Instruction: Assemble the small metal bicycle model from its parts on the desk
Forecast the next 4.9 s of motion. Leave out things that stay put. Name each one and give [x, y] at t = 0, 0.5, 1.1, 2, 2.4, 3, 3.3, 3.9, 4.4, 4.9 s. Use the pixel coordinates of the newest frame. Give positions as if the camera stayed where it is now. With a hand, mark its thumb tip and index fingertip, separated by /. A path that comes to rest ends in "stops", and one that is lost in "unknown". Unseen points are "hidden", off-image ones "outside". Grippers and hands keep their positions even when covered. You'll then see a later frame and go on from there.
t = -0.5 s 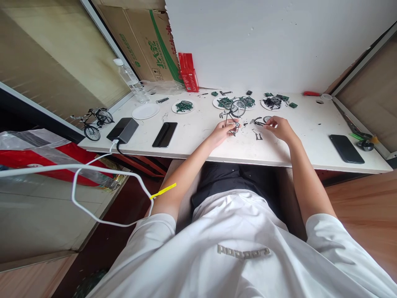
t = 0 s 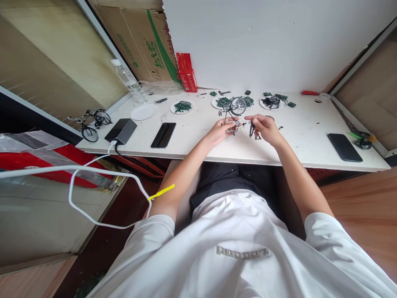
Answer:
black chain guard piece: [251, 129] [241, 133] [241, 133] [242, 132] [242, 131] [241, 131] [241, 130] [241, 132] [241, 132] [233, 127]
left hand: [237, 123]/[238, 121] [243, 129]/[243, 128] [243, 128]/[243, 126] [244, 127]/[244, 125] [247, 134]/[244, 126] [246, 133]/[244, 125] [245, 134]/[243, 126] [244, 136]/[242, 127] [243, 136]/[241, 127] [237, 129]/[232, 122]
right hand: [251, 119]/[246, 120] [242, 127]/[245, 126] [241, 126]/[242, 125] [242, 125]/[242, 124] [241, 126]/[243, 126] [242, 126]/[245, 125] [242, 127]/[246, 125] [242, 129]/[246, 125] [243, 127]/[246, 126] [258, 119]/[259, 122]

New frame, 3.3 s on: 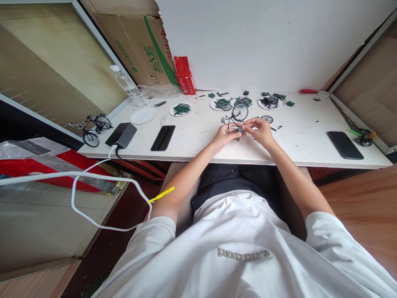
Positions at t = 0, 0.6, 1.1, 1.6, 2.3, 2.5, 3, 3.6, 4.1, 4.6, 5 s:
partly assembled bicycle model: [236, 118] [236, 121] [235, 121] [226, 117] [222, 115] [222, 116] [222, 116] [224, 117] [228, 116] stops
black chain guard piece: [240, 131] [240, 133] [239, 133] [232, 128] [229, 125] [230, 125] [230, 126] [231, 127] [234, 125] stops
left hand: [244, 135]/[242, 126] [243, 137]/[241, 127] [242, 136]/[240, 128] [236, 130]/[231, 123] [233, 127]/[226, 120] [233, 127]/[227, 121] [235, 128]/[228, 121] [236, 129]/[230, 122] [237, 128]/[233, 120] [241, 124]/[237, 116] [240, 127]/[236, 119]
right hand: [241, 128]/[245, 125] [241, 129]/[245, 126] [242, 127]/[245, 126] [256, 119]/[258, 121] [242, 134]/[240, 130] [240, 135]/[239, 130] [239, 135]/[238, 135] [240, 135]/[239, 135] [244, 129]/[243, 130] [247, 115]/[244, 116] [242, 120]/[238, 120]

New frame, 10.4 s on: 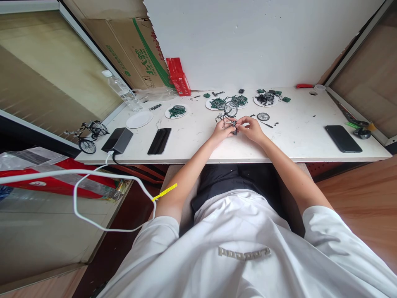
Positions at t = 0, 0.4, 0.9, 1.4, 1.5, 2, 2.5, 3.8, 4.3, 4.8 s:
black chain guard piece: [234, 127] [234, 128] [234, 128] [234, 127] [234, 127] [233, 127] [232, 126] [230, 122] [228, 122] [232, 124]
small thin screwdriver: [268, 126] [268, 126] [268, 126] [268, 126] [268, 126] [266, 124] [250, 113] [237, 123] stops
right hand: [234, 125]/[237, 125] [234, 125]/[239, 119] [234, 126]/[238, 121] [239, 117]/[240, 120] [242, 119]/[243, 121] [259, 122]/[269, 124] [251, 113]/[250, 114] [245, 123]/[236, 125] [239, 124]/[236, 123] [239, 124]/[242, 130]

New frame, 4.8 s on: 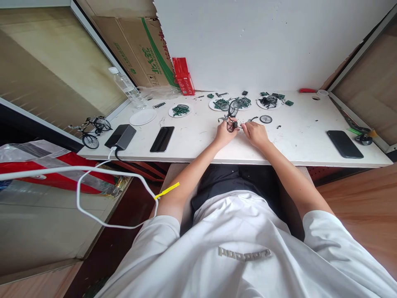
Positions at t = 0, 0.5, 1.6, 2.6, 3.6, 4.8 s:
left hand: [238, 129]/[236, 121] [238, 129]/[235, 121] [240, 130]/[236, 122] [238, 129]/[236, 121] [239, 128]/[236, 121] [235, 121]/[236, 120]

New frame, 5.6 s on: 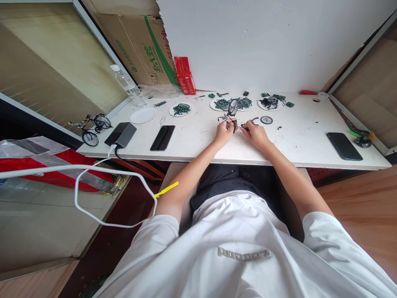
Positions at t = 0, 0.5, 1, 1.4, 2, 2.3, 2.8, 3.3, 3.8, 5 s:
right hand: [241, 128]/[243, 129] [242, 126]/[243, 127] [247, 122]/[246, 126] [243, 123]/[244, 126] [240, 127]/[241, 128] [240, 126]/[242, 130] [240, 128]/[241, 133] [239, 133]/[240, 132] [240, 133]/[240, 131] [240, 129]/[243, 131]

